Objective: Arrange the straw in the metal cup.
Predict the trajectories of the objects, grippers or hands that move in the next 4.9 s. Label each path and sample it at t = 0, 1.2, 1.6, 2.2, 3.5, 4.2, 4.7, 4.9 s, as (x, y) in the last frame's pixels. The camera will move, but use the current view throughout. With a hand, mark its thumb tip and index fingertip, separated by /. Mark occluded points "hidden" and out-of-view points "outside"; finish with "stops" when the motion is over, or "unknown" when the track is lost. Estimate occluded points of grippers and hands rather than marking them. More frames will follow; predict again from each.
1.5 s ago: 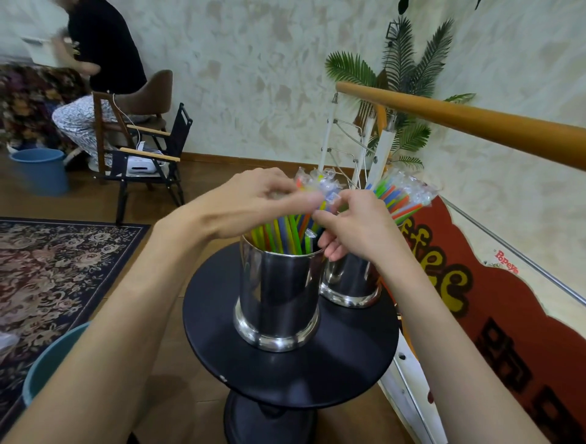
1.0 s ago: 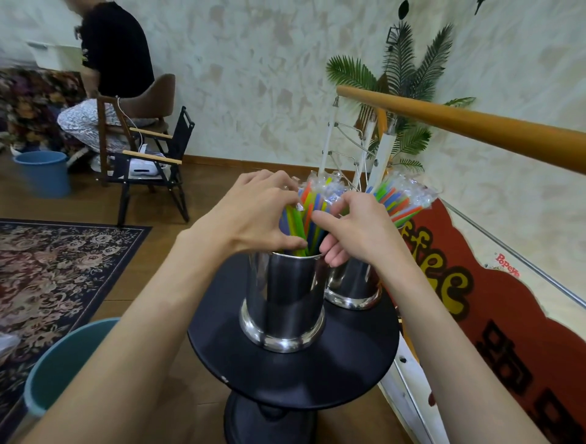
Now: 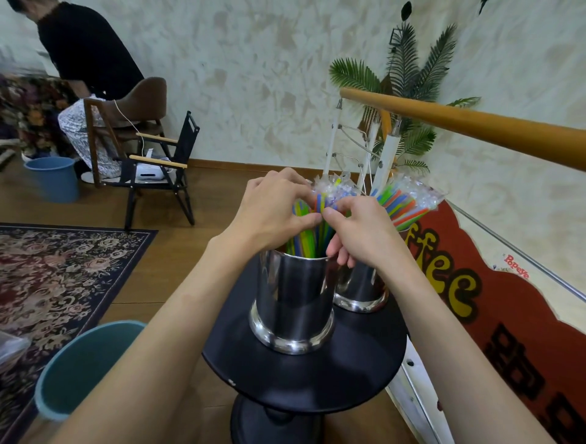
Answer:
left hand: (324, 213)/(317, 209) (318, 192)/(309, 198) (314, 196)/(306, 193) (307, 203)/(305, 140) (300, 213)/(306, 152) (304, 202)/(310, 155) (343, 214)/(321, 189) (333, 203)/(323, 195)
right hand: (325, 208)/(324, 219) (324, 208)/(328, 205) (332, 206)/(328, 201) (324, 222)/(341, 206) (315, 217)/(332, 212) (329, 216)/(349, 214) (330, 206)/(340, 218) (335, 200)/(338, 214)

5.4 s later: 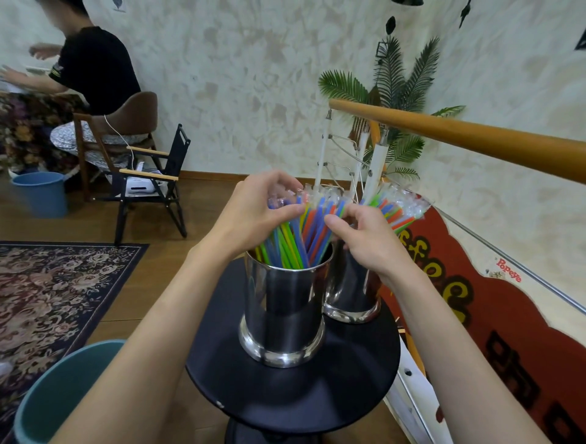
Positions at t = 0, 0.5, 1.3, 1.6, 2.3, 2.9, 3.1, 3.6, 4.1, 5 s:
left hand: (306, 207)/(301, 190) (301, 214)/(303, 193) (302, 214)/(305, 201) (301, 214)/(304, 202) (312, 215)/(304, 212) (303, 205)/(305, 191) (303, 207)/(309, 198) (294, 185)/(303, 187) (313, 221)/(303, 203) (300, 220)/(300, 207)
right hand: (324, 214)/(324, 225) (318, 224)/(340, 209) (318, 224)/(327, 227) (316, 228)/(326, 228) (315, 228)/(326, 228) (313, 226)/(315, 221) (310, 226)/(311, 214) (317, 201)/(324, 201) (306, 217)/(320, 217) (306, 227)/(315, 218)

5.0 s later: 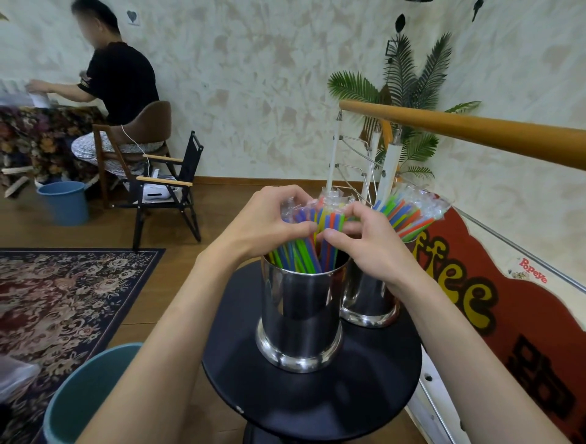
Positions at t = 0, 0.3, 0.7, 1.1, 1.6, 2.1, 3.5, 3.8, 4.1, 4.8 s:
left hand: (315, 223)/(315, 210) (308, 220)/(310, 210) (307, 221)/(311, 208) (323, 230)/(318, 215) (312, 211)/(299, 206) (306, 208)/(318, 206) (339, 220)/(328, 209) (329, 209)/(325, 206) (328, 206)/(328, 203) (343, 209)/(324, 214)
right hand: (322, 230)/(331, 221) (321, 230)/(329, 221) (319, 231)/(329, 223) (311, 239)/(322, 229) (326, 251)/(335, 244) (325, 229)/(354, 235) (329, 199)/(325, 205) (338, 195)/(330, 195) (332, 200)/(333, 196) (319, 236)/(321, 225)

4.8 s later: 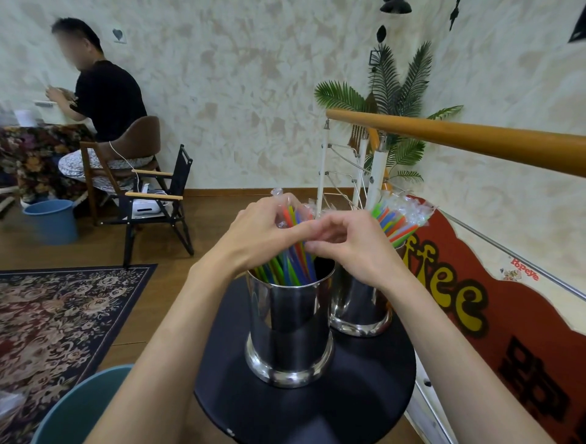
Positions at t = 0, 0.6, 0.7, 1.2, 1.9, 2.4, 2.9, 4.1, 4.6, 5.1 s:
left hand: (326, 220)/(309, 225) (296, 212)/(276, 155) (296, 212)/(281, 156) (300, 218)/(297, 218) (294, 229)/(293, 229) (294, 229)/(293, 209) (299, 217)/(294, 219) (298, 217)/(293, 220) (298, 216)/(295, 217) (292, 216)/(287, 203)
right hand: (305, 248)/(306, 236) (305, 238)/(322, 226) (302, 238)/(319, 241) (301, 230)/(313, 235) (306, 242)/(316, 223) (307, 221)/(309, 216) (307, 220)/(307, 213) (310, 219)/(305, 223) (308, 223)/(309, 232) (303, 244)/(301, 235)

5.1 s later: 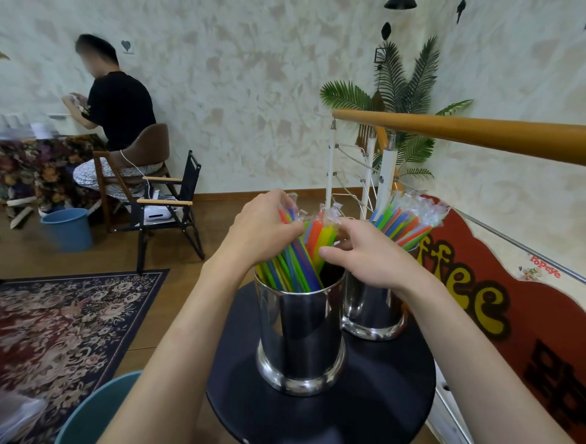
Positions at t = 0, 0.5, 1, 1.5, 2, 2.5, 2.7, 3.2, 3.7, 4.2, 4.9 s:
bunch of colorful wrapped straws: (301, 252) (303, 252) (302, 249) (283, 242) (279, 236) (288, 238) (287, 238) (300, 238) stops
shiny metal cup: (301, 337) (301, 337) (300, 335) (289, 321) (279, 313) (288, 316) (288, 315) (294, 321) (291, 318) stops
left hand: (302, 221)/(296, 207) (300, 224)/(296, 203) (331, 290)/(288, 205) (272, 271)/(225, 199) (277, 267)/(256, 214) (269, 265)/(240, 195) (269, 248)/(260, 168) (315, 273)/(303, 245) (309, 240)/(303, 237) (310, 226)/(301, 233) (309, 227)/(299, 226)
right hand: (314, 249)/(312, 239) (345, 249)/(328, 221) (328, 253)/(316, 228) (300, 283)/(303, 248) (324, 259)/(341, 225) (301, 283)/(323, 207) (299, 282)/(320, 211) (292, 288)/(317, 213) (308, 264)/(325, 208) (312, 230)/(326, 224) (312, 252)/(317, 241)

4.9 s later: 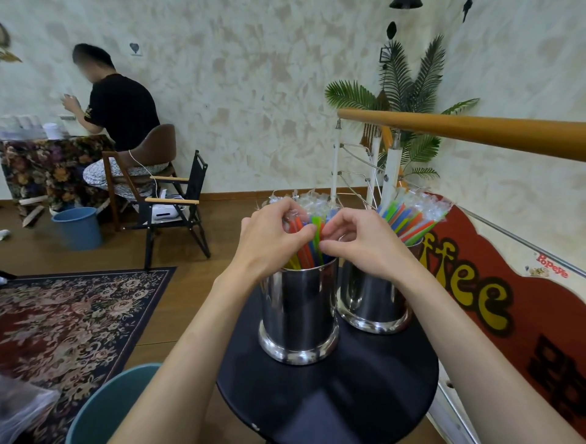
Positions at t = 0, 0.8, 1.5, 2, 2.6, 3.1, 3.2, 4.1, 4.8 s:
bunch of colorful wrapped straws: (308, 233) (304, 235) (304, 234) (291, 244) (305, 235) (308, 225) (308, 224) (313, 231) (305, 235)
green wrapped straw: hidden (322, 209) (364, 145) (284, 188) hidden hidden hidden hidden hidden
left hand: (316, 222)/(306, 221) (307, 226)/(300, 208) (290, 233)/(296, 203) (294, 180)/(292, 165) (298, 199)/(296, 214) (339, 254)/(316, 241) (335, 243)/(311, 243) (296, 227)/(299, 215) (309, 279)/(305, 251)
right hand: (319, 246)/(324, 236) (326, 202)/(314, 201) (331, 163)/(326, 156) (282, 237)/(294, 242) (323, 251)/(319, 221) (321, 244)/(327, 237) (319, 240)/(326, 235) (324, 256)/(353, 193) (318, 281)/(343, 201)

